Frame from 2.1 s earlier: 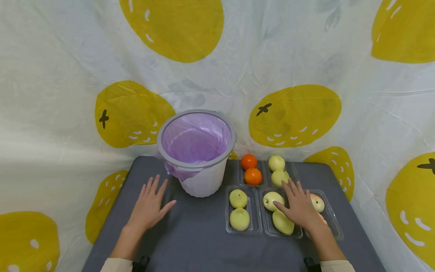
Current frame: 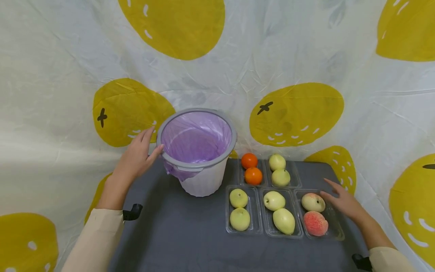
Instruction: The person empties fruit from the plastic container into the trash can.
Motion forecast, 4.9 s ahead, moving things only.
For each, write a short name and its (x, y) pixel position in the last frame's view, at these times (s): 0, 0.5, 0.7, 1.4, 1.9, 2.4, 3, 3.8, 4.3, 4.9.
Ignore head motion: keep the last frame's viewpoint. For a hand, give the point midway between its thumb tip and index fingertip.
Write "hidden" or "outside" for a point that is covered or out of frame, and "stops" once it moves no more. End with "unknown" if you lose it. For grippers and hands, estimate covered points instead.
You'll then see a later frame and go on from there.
clear plastic container: (318, 215) (318, 215) (318, 215) (318, 215) (317, 214) (316, 215) (317, 215) (323, 203) (317, 196) (309, 186)
pale yellow peach: (313, 202) (313, 202) (313, 202) (313, 202) (313, 202) (313, 202) (313, 203) (319, 192) (313, 186) (304, 174)
red peach: (315, 224) (315, 224) (315, 224) (315, 224) (315, 224) (315, 224) (314, 224) (318, 212) (311, 205) (303, 194)
left hand: (162, 137) (166, 131) (165, 129) (165, 124) (167, 127) stops
right hand: (328, 187) (338, 197) (336, 202) (333, 208) (332, 210) (333, 212) (334, 213) (338, 205) (332, 197) (323, 183)

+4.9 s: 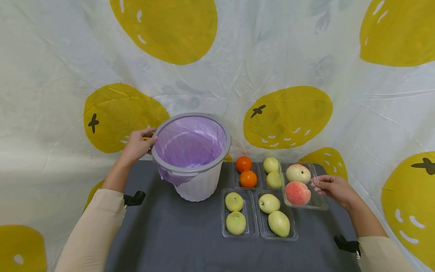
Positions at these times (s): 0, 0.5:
clear plastic container: (303, 186) (296, 178)
pale yellow peach: (298, 174) (290, 165)
red peach: (298, 193) (290, 185)
right hand: (316, 183) (309, 173)

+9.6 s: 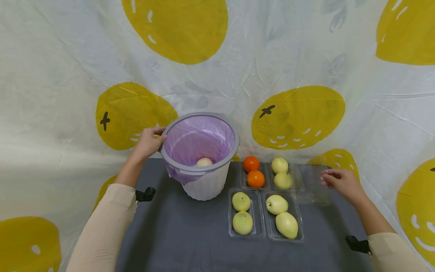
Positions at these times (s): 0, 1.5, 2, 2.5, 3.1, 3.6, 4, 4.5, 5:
clear plastic container: (310, 184) (326, 219) (330, 220) stops
right hand: (328, 175) (342, 213) (344, 207) (332, 193) (310, 200) (303, 206) (300, 208) stops

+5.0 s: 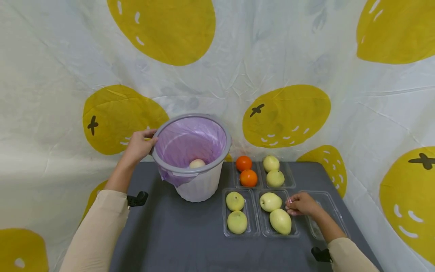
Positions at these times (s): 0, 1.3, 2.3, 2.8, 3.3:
clear plastic container: (278, 213) (281, 199) (276, 173) (271, 156) (256, 135)
yellow pear with dark end: (271, 202) (273, 188) (267, 162) (263, 145) (249, 126)
large yellow pear: (281, 221) (283, 207) (277, 181) (273, 164) (258, 142)
right hand: (293, 206) (295, 191) (290, 165) (288, 148) (272, 128)

